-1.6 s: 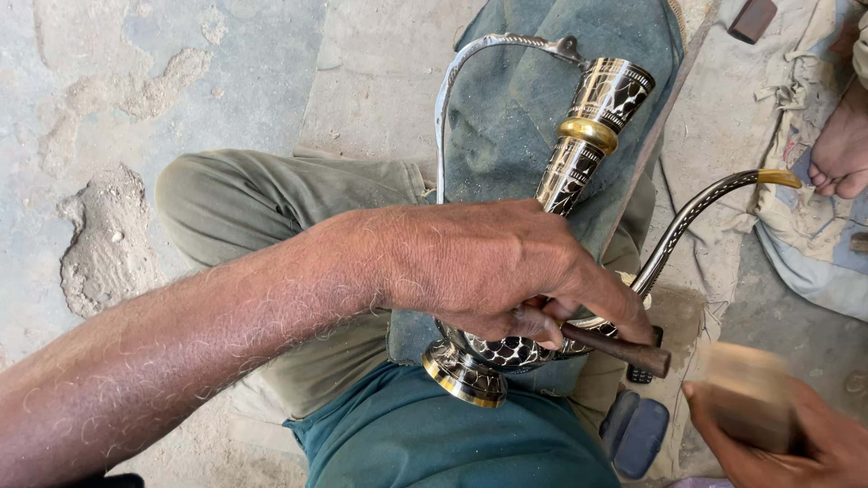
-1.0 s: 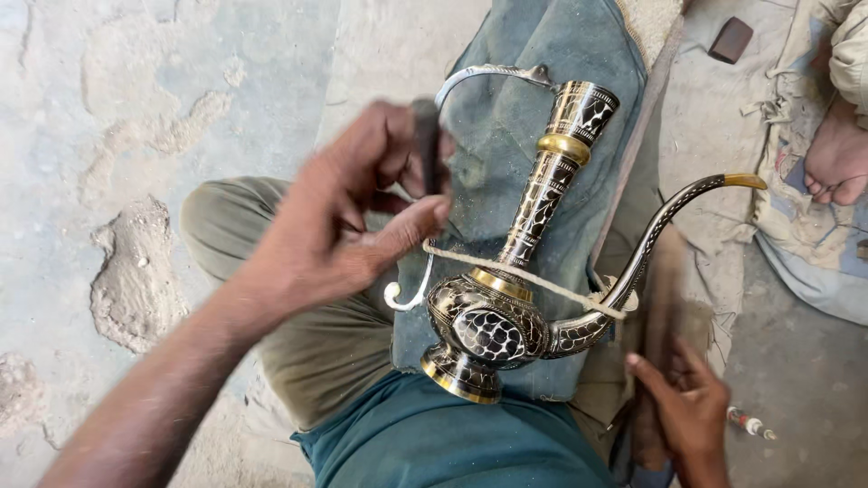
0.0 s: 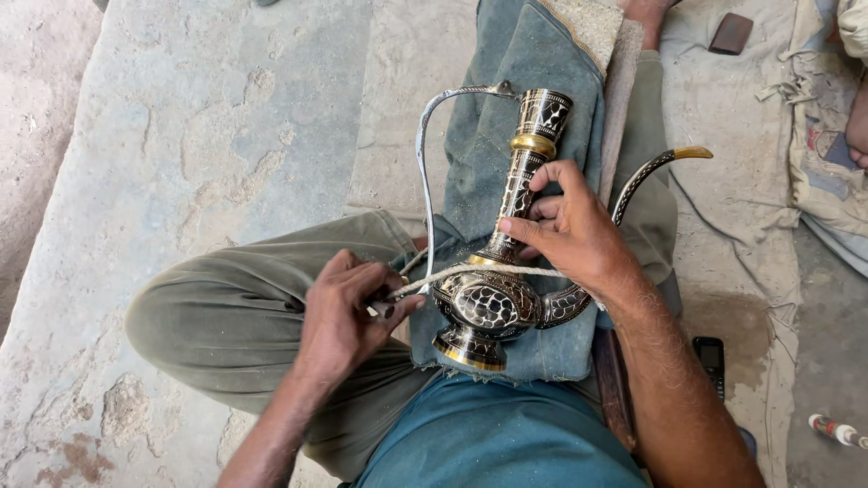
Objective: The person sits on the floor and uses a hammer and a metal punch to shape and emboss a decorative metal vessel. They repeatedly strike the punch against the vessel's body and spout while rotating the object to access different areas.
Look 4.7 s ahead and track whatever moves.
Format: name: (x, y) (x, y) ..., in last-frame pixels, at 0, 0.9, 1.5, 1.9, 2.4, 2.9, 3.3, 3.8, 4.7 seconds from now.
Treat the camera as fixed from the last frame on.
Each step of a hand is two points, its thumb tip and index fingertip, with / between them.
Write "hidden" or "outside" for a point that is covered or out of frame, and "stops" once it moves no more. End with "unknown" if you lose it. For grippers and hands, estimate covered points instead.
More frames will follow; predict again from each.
ornate black and brass ewer: (503, 244) (525, 252) (525, 255) (520, 249) (516, 224) stops
metal punch: (385, 306) (477, 433) (461, 420) (432, 425) (428, 310) (492, 235) (497, 232) (499, 232) (499, 246)
wooden mallet stick: (613, 386) (613, 386) (613, 386) (613, 386) (603, 391) (736, 324) (756, 359) (725, 258) (706, 317)
knotted white rope: (488, 268) (519, 396) (511, 362) (502, 327) stops
left hand: (420, 304)/(397, 286) (499, 437)/(518, 391) (504, 389)/(508, 361) (463, 378)/(472, 347) (437, 321)/(448, 291) (481, 263)/(503, 214) (480, 255)/(515, 214) (478, 261)/(510, 213) (484, 268)/(518, 229)
right hand: (507, 223)/(532, 188) (538, 232)/(545, 192) (540, 234)/(548, 191) (528, 226)/(562, 181) (600, 363)/(619, 303) (702, 345)/(730, 290) (704, 349)/(735, 304) (691, 343)/(715, 265) (690, 351)/(733, 260)

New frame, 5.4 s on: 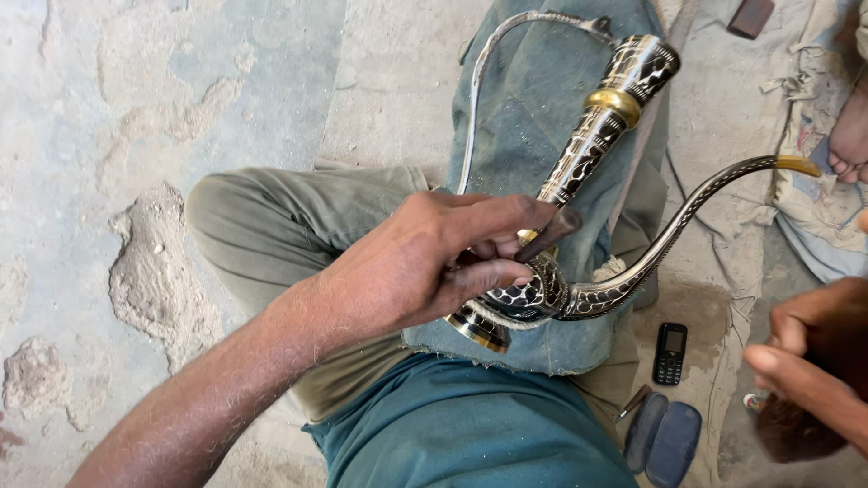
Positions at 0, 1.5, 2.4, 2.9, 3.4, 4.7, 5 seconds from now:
ornate black and brass ewer: (542, 214) (586, 246) (549, 228) stops
metal punch: (545, 237) (501, 460) (496, 305) (493, 221) (583, 247) (629, 178) (624, 181)
wooden mallet stick: (818, 380) (712, 460) (712, 460) (712, 460) (684, 388) (854, 243) (844, 247)
knotted white rope: (505, 321) (451, 283) (463, 327) (494, 340) stops
left hand: (528, 284)/(561, 224) (505, 434)/(531, 401) (612, 350)/(602, 338) (478, 261)/(500, 203) (606, 272)/(626, 237) (598, 211)/(659, 142) (603, 216)/(665, 149)
right hand: (762, 357)/(805, 370) (621, 233)/(682, 126) (653, 275)/(648, 253) (625, 320)/(641, 276) (595, 353)/(626, 289) outside outside

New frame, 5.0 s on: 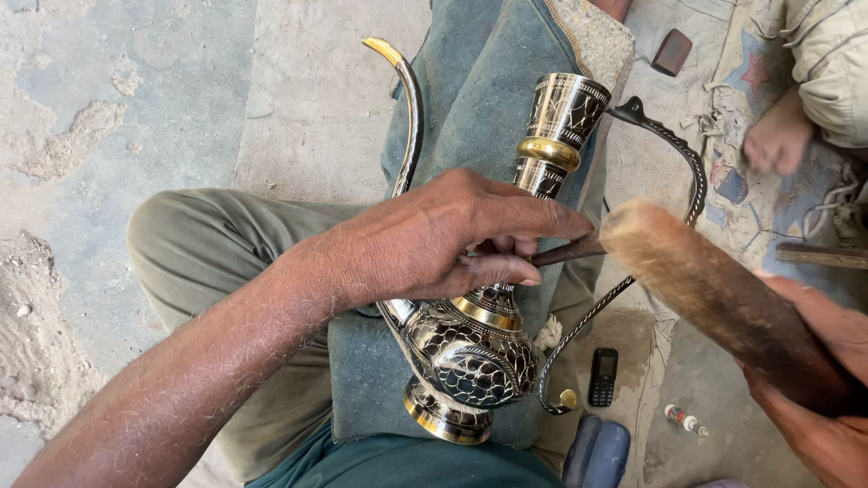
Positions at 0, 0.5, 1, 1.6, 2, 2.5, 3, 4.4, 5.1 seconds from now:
metal punch: (564, 251) (568, 252) (570, 255) (543, 213) (531, 207) (532, 205) (537, 217) (535, 231) (531, 231)
wooden mallet stick: (726, 305) (806, 279) (813, 275) (803, 329) outside (775, 208) (755, 219) (800, 232) outside
left hand: (547, 282)/(598, 224) (545, 281)/(602, 222) (541, 280)/(595, 226) (530, 253)/(559, 180) (519, 251)/(544, 175) (514, 257)/(543, 174) (516, 261)/(554, 187) (516, 269)/(551, 201) (515, 273)/(549, 196)
right hand: (730, 353)/(757, 289) (724, 344)/(743, 329) (736, 343)/(763, 318) (756, 335)/(790, 297) (847, 282)/(839, 255) (823, 293)/(835, 253) (825, 308)/(837, 226) outside (860, 287)/outside

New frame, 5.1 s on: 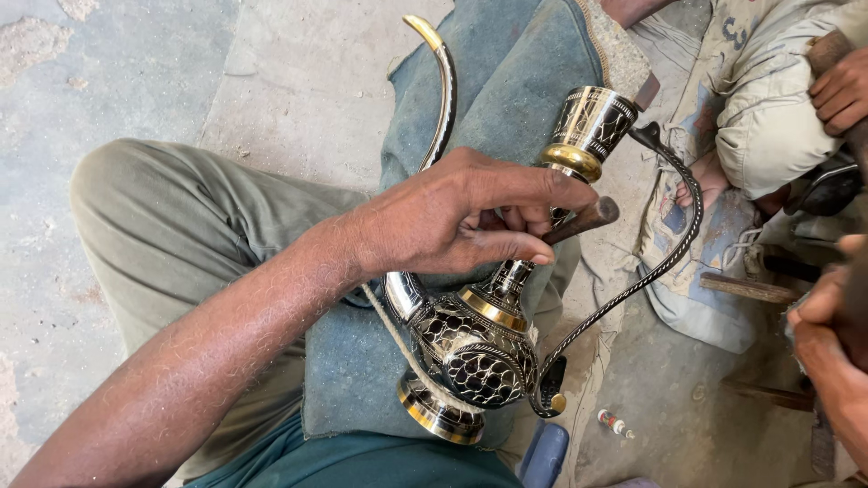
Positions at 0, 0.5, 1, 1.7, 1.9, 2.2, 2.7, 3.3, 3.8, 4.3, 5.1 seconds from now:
metal punch: (575, 224) (573, 223) (569, 219) (613, 330) (594, 312) (648, 333) (603, 293) (624, 322) (633, 326) (628, 333) (624, 333)
wooden mallet stick: (854, 305) (841, 374) (719, 225) (697, 400) (656, 382) (676, 384) (685, 399) (663, 261) (630, 309) (703, 299) (668, 308)
left hand: (552, 262)/(598, 193) (547, 261)/(588, 195) (562, 247)/(590, 188) (594, 369)/(622, 315) (585, 359)/(599, 292) (620, 369)/(666, 315) (589, 340)/(597, 295) (604, 356)/(629, 296) (611, 360)/(639, 308) stops
right hand: (791, 303)/(829, 350) (820, 320)/outside (798, 310)/(779, 287) (647, 388)/(651, 368) (612, 399)/(596, 350) (612, 428)/(626, 362) (618, 402)/(650, 367) (609, 359)/(619, 348) (619, 361)/(626, 350) (624, 357)/(629, 347) (630, 361)/(657, 333)

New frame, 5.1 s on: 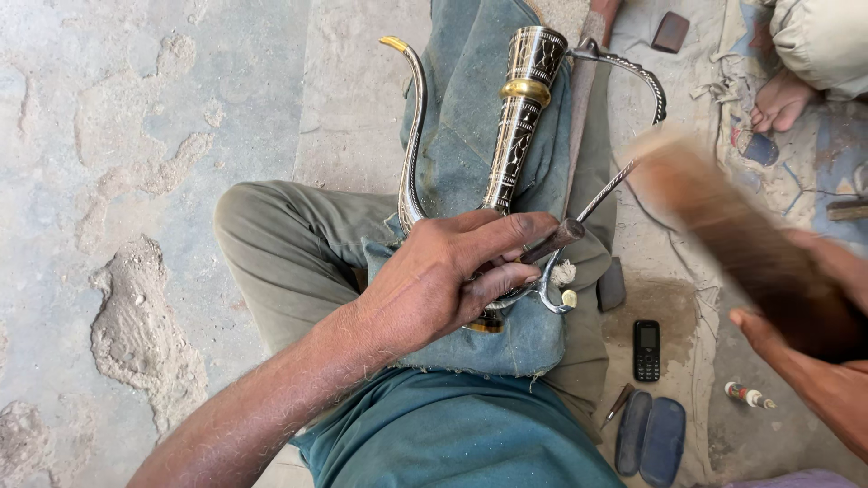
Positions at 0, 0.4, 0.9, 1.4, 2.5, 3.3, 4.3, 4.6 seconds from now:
metal punch: (548, 244) (546, 248) (553, 252) (555, 267) (566, 370) (580, 401) (476, 157) (545, 91)
wooden mallet stick: (746, 244) (805, 256) (734, 281) (851, 366) (584, 384) (584, 384) (604, 334) (658, 292)
knotted white rope: (506, 302) (506, 302) (506, 302) (506, 302) (462, 315) (456, 322) (473, 319) (473, 319)
left hand: (535, 272)/(554, 221) (536, 278)/(560, 221) (537, 283)/(565, 225) (538, 290)/(569, 240) (550, 385)/(560, 354) (534, 405)/(565, 379) (485, 206)/(485, 177) (541, 127)/(553, 73)
right hand: (730, 323)/(772, 286) (756, 335)/(793, 308) (764, 326)/(762, 282) (752, 353)/(786, 347) (570, 294)/(572, 275) (665, 286)/(675, 257) (600, 366)/(625, 304) (646, 344)/(648, 300)

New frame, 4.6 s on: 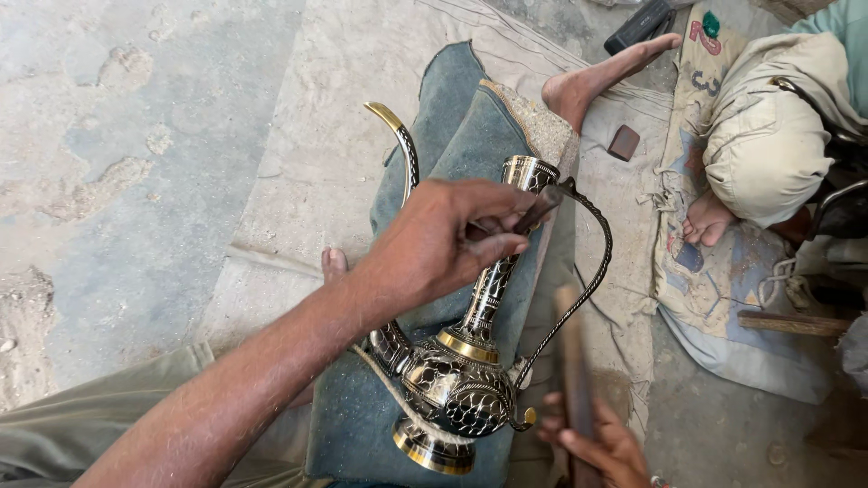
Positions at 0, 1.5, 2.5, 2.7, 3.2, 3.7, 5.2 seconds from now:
metal punch: (534, 214) (569, 210) (551, 212) (553, 213) (555, 210) (550, 213) (503, 145)
wooden mallet stick: (576, 386) (802, 204) (776, 212) (783, 207) (845, 251) (816, 320) (782, 275)
left hand: (526, 246)/(544, 200) (536, 247)/(580, 188) (532, 251)/(577, 188) (532, 251)/(573, 193) (529, 245)/(568, 189) (527, 246)/(559, 193) (513, 185)/(499, 140)
right hand: (564, 437)/(564, 389) (766, 301)/(784, 250) (789, 307)/(809, 291) (796, 299)/(820, 282) (847, 300)/(851, 280) (803, 285)/(834, 239) (772, 268)/(827, 169)

